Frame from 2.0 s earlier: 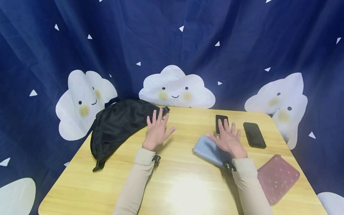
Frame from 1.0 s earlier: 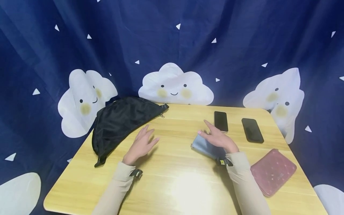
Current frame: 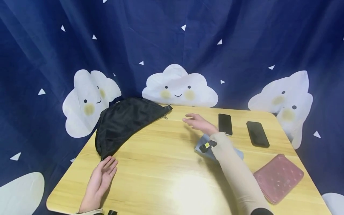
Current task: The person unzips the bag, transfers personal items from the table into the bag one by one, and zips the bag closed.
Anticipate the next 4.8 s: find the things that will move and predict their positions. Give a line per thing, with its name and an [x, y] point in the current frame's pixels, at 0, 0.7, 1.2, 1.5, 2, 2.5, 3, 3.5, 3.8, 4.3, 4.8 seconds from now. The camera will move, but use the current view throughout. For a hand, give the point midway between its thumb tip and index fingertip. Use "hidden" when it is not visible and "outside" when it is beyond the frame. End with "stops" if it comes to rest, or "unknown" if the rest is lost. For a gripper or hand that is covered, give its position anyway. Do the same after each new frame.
right hand: [184, 117] [176, 113] [173, 112] [174, 110] [168, 109] [167, 109] [167, 109] [166, 109] [165, 110] [166, 113] [170, 114]

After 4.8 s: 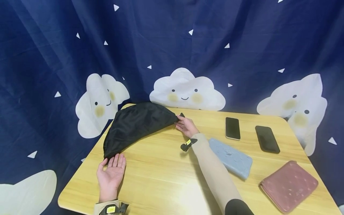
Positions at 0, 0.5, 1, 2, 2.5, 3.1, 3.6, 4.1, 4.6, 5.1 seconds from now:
black crescent zip bag: [136, 124] [140, 124] [147, 124] [153, 125] [156, 124] stops
left hand: [107, 158] [110, 158] [116, 156] [130, 154] [163, 132] [189, 131] [190, 131] [190, 131] stops
right hand: [176, 117] [181, 119] [188, 120] [195, 124] [197, 124] stops

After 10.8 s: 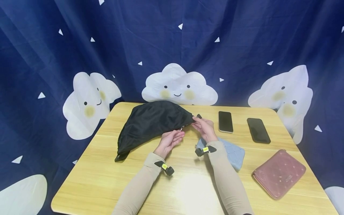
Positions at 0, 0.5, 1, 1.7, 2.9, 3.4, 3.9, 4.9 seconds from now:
left hand: [180, 132] [179, 132] [177, 133] [177, 133] [173, 135] [172, 135] [170, 136] [167, 137]

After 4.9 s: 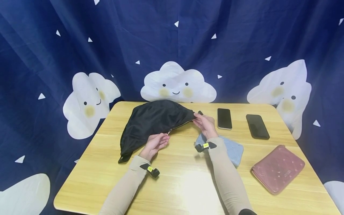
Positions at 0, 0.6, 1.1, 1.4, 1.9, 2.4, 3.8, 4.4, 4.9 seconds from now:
left hand: [165, 136] [164, 136] [160, 137] [161, 137] [160, 138] [157, 139] [155, 142] [154, 143] [153, 144]

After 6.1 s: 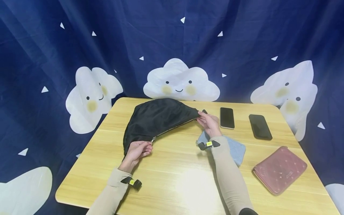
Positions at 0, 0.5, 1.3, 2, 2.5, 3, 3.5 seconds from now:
left hand: [150, 145] [147, 146] [142, 148] [138, 152] [134, 155] [130, 159] [125, 162]

